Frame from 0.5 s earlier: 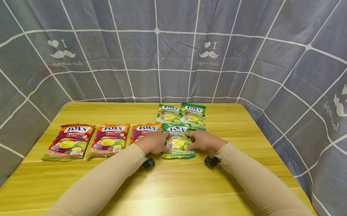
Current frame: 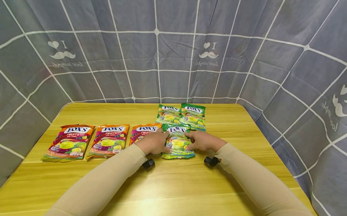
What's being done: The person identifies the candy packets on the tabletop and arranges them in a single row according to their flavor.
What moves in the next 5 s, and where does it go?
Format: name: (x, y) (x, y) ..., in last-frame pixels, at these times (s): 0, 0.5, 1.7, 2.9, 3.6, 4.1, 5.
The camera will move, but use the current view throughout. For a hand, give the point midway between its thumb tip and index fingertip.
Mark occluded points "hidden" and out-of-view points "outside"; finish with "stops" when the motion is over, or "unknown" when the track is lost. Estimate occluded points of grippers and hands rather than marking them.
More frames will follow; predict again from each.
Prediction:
green Fox's candy packet: (193, 116) (193, 116) (193, 116) (196, 116) (196, 115) (202, 108) (213, 131)
right hand: (182, 141) (183, 141) (195, 121) (199, 118) (201, 117) (207, 109) (218, 128)

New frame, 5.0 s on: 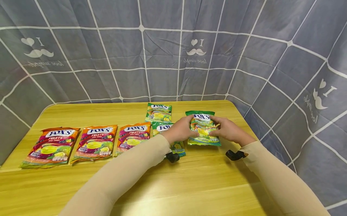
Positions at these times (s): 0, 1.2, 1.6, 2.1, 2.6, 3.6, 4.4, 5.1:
green Fox's candy packet: (202, 128) (200, 136) (201, 136) (201, 135) (201, 135) (201, 136) (201, 136) (198, 134)
left hand: (195, 124) (193, 136) stops
right hand: (207, 125) (204, 134) (204, 134) (204, 134) (204, 135) (204, 135) (204, 135) (204, 131)

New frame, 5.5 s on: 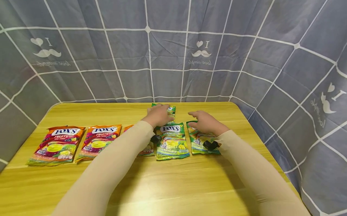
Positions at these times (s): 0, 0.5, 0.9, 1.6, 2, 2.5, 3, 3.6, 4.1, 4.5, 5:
green Fox's candy packet: (165, 112) (163, 114) (163, 114) (163, 113) (164, 111) (165, 102) (172, 99) (197, 104) (219, 118) (230, 127) (232, 134)
left hand: (171, 112) (153, 112) (154, 114) (155, 114) (156, 111) (157, 103) (164, 100) (188, 104) (210, 117) (221, 127) (224, 136)
right hand: (186, 119) (170, 115) (168, 116) (167, 116) (167, 113) (170, 104) (178, 101) (202, 103) (223, 115) (232, 124) (235, 131)

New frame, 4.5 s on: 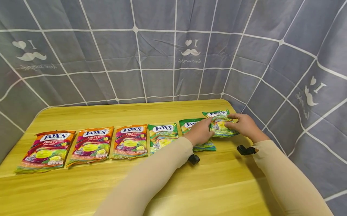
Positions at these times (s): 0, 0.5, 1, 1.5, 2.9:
green Fox's candy packet: (221, 124) (223, 130) (224, 132) (224, 132) hidden
left hand: (212, 124) (217, 133) (218, 136) (218, 137) unknown
right hand: (224, 120) (226, 127) (227, 132) (228, 133) unknown

